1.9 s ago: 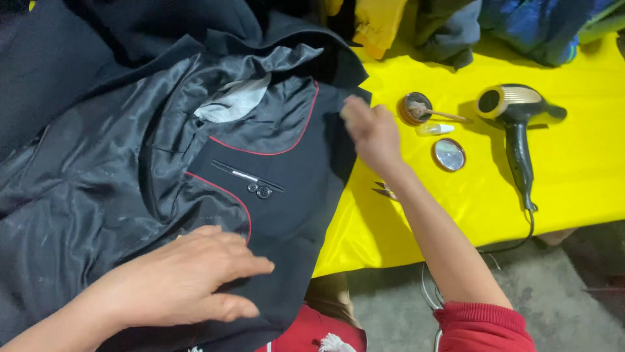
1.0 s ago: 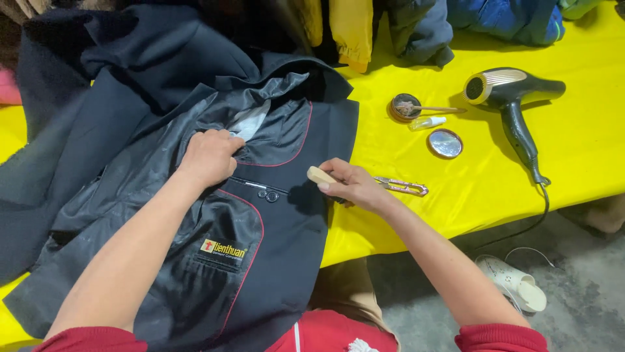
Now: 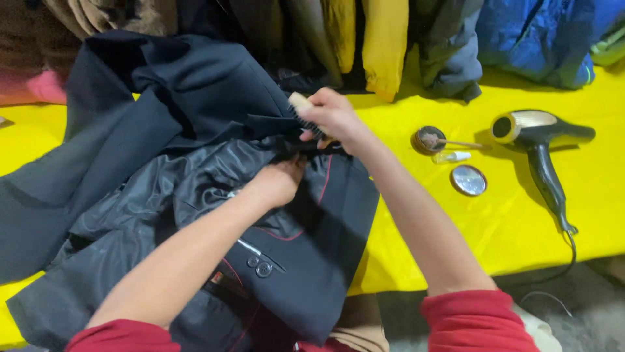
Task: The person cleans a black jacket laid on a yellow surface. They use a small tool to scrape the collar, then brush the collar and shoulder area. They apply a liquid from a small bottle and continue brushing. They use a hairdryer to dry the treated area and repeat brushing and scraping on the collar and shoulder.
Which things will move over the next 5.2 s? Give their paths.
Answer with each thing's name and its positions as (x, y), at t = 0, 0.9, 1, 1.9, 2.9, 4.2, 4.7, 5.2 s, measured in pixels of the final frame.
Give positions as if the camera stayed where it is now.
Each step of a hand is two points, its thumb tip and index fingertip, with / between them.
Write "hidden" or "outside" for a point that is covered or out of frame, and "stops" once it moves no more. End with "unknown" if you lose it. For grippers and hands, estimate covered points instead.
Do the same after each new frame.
black suit jacket: (195, 205) (210, 187) (214, 184) (207, 191) (209, 184) (216, 190) stops
wooden clothes brush: (306, 110) (345, 98) (343, 137) (359, 121) (308, 150) (392, 152) (393, 164) (393, 164)
left hand: (296, 176)/(301, 169) (295, 142)/(306, 117) (293, 138)/(307, 117) (308, 176)/(298, 131) (295, 169)/(293, 135) unknown
right hand: (301, 113)/(305, 108) (346, 96)/(348, 99) (346, 122)/(345, 127) (355, 117)/(356, 119) (310, 141)/(311, 143) (384, 155)/(399, 139) (514, 139)/(544, 127) (530, 168)/(542, 156)

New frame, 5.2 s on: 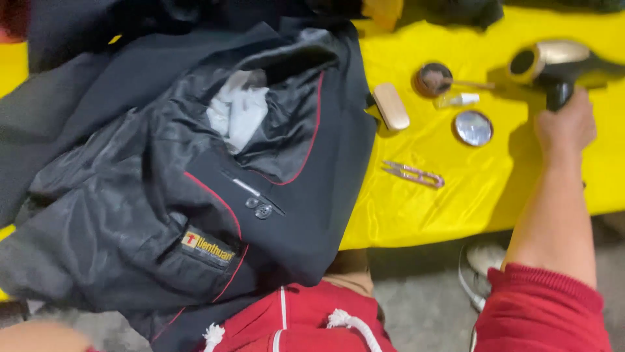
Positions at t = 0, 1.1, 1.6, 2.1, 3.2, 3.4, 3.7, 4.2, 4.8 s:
black suit jacket: (186, 147) (169, 173) (170, 169) (172, 171) (177, 161) (177, 162) (182, 162) (184, 166) (194, 165)
black and gold hair dryer: (557, 67) (370, 123) (415, 153) (468, 218) (377, 87) (336, 95) (434, 86) (443, 134) outside
left hand: (90, 281)/(131, 267) (267, 184)/(265, 117) (274, 184)/(271, 122) (286, 205)/(290, 141) (268, 125)/(268, 86) (267, 126)/(268, 91) (264, 130)/(292, 106) (336, 219)/(346, 173) (332, 226)/(345, 179)
right hand: (550, 113)/(567, 99) (403, 197)/(407, 152) (443, 232)/(442, 184) (505, 304)/(479, 252) (407, 173)/(415, 134) (382, 182)/(386, 140) (442, 164)/(459, 125) (465, 211)/(476, 148) (615, 112)/outside

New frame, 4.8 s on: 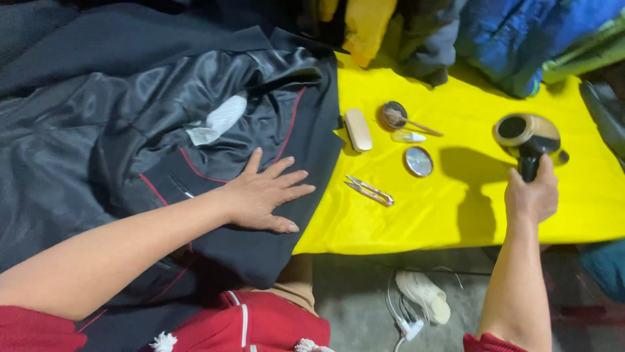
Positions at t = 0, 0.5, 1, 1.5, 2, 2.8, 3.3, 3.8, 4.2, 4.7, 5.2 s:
black suit jacket: (161, 147) (159, 144) (161, 146) (147, 139) (166, 131) (132, 137) (130, 145) (123, 149) (117, 162) (110, 152) (103, 154)
black and gold hair dryer: (529, 139) (494, 142) stops
thin scraping tool with fluffy wad: (413, 124) (413, 124) (413, 124) (413, 124) (413, 124) (413, 124) (413, 124) (400, 121) (409, 104) (310, 160) (263, 188)
left hand: (296, 229)/(312, 187) (288, 245)/(309, 195) (242, 178)/(241, 127) (233, 157)/(234, 102) (245, 117)/(245, 96) (193, 127)/(205, 121) (229, 190)/(239, 135) (222, 200)/(238, 138) (220, 198)/(245, 135) (209, 236)/(231, 153) (210, 234)/(228, 143)
right hand: (513, 169)/(541, 154) (475, 170)/(503, 158) (279, 193)/(275, 164) (249, 129)/(255, 109) (264, 244)/(255, 201) (232, 311)/(200, 269) (405, 150)/(409, 138) (402, 126)/(401, 111) (410, 113)/(401, 103) (296, 173)/(288, 159) (254, 183)/(234, 179)

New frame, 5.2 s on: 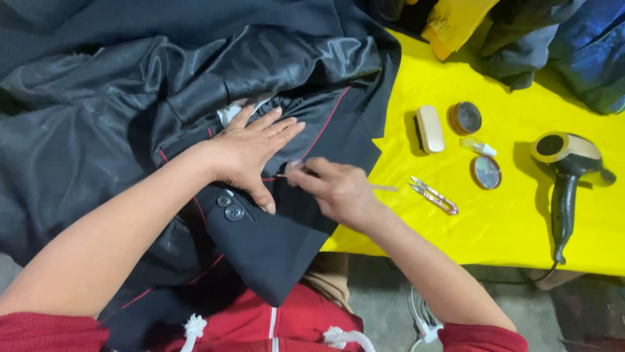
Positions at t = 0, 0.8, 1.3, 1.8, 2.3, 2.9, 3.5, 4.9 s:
black suit jacket: (186, 127) (184, 132) (184, 126) (185, 133) (185, 131) (194, 119) (202, 118) (205, 116)
thin scraping tool with fluffy wad: (332, 181) (411, 154) (378, 220) (370, 197) (372, 154) (390, 125) (380, 198) (449, 141)
left hand: (277, 221)/(300, 130) (281, 220)/(302, 137) (283, 219)/(301, 138) (286, 219)/(303, 138) (285, 162)/(285, 98) (323, 81)/(304, 72) (323, 92)/(299, 75) (318, 232)/(337, 197)
right hand: (320, 174)/(300, 167) (386, 133)/(375, 123) (352, 204)/(334, 195) (345, 179)/(333, 170) (334, 145)/(325, 144) (363, 110)/(355, 102) (350, 179)/(343, 168) (433, 138)/(433, 128)

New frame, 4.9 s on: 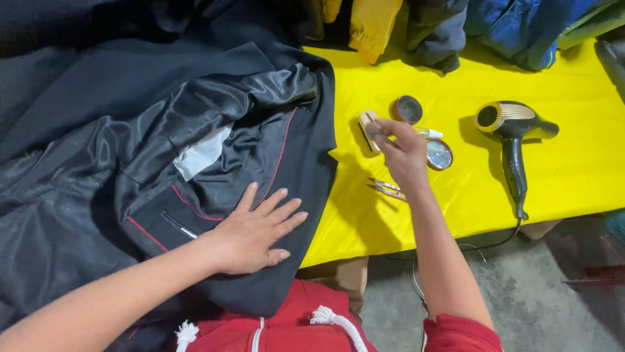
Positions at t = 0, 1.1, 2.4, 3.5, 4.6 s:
black suit jacket: (156, 176) (161, 179) (150, 181) (149, 195) (154, 195)
thin scraping tool with fluffy wad: (387, 138) (339, 130) (425, 110) (311, 166) (323, 161)
left hand: (287, 251)/(300, 214) (267, 178)/(264, 123) (277, 246)/(291, 206) (268, 299)/(278, 265) (272, 299)/(280, 265)
right hand: (374, 138)/(371, 128) (315, 126)/(308, 120) (419, 110)/(414, 100) (299, 160)/(278, 150) (307, 152)/(292, 148)

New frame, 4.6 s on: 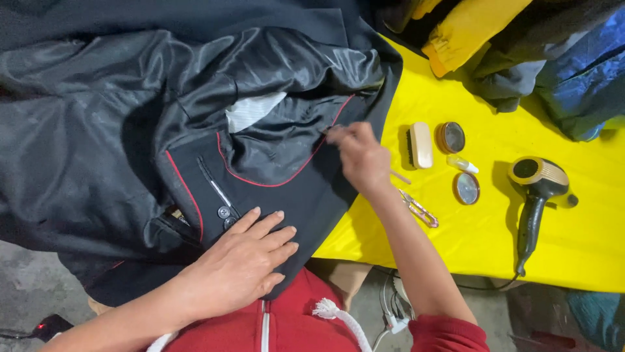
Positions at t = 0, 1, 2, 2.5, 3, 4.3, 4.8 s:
black suit jacket: (190, 132) (194, 126) (215, 126) (205, 122) (200, 120) (194, 118) (193, 117)
thin scraping tool with fluffy wad: (369, 157) (377, 167) (467, 161) (467, 161) (452, 154) (486, 149) (486, 149)
metal thread snips: (418, 209) (418, 209) (416, 201) (441, 207) (446, 151) (417, 202) (421, 204)
left hand: (279, 278)/(296, 247) (282, 280)/(300, 254) (280, 294)/(309, 248) (272, 291)/(305, 248) (278, 291)/(307, 247) stops
right hand: (350, 141)/(337, 132) (359, 152)/(350, 144) (402, 194)/(415, 179) (436, 199)/(438, 197) (439, 154)/(449, 146) (412, 202)/(410, 188) (461, 164)/(466, 147)

